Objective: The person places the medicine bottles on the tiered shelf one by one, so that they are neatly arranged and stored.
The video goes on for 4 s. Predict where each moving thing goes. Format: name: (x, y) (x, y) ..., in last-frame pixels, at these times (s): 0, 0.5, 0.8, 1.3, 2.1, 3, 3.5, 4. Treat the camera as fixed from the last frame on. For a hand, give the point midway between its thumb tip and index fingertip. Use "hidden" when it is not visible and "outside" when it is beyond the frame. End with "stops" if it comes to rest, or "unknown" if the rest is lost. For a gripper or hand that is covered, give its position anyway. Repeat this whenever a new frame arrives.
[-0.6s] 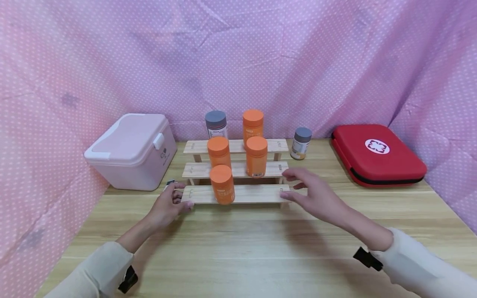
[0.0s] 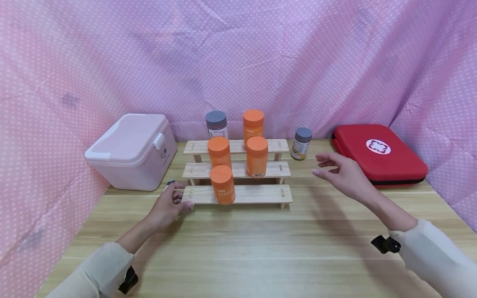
small clear medicine bottle with gray cap: (301, 143) (301, 143) (301, 143) (301, 143) (322, 156) (292, 184) (264, 186) hidden
right hand: (314, 164) (309, 135) (305, 133) (302, 137) (324, 149) (293, 180) (261, 182) unknown

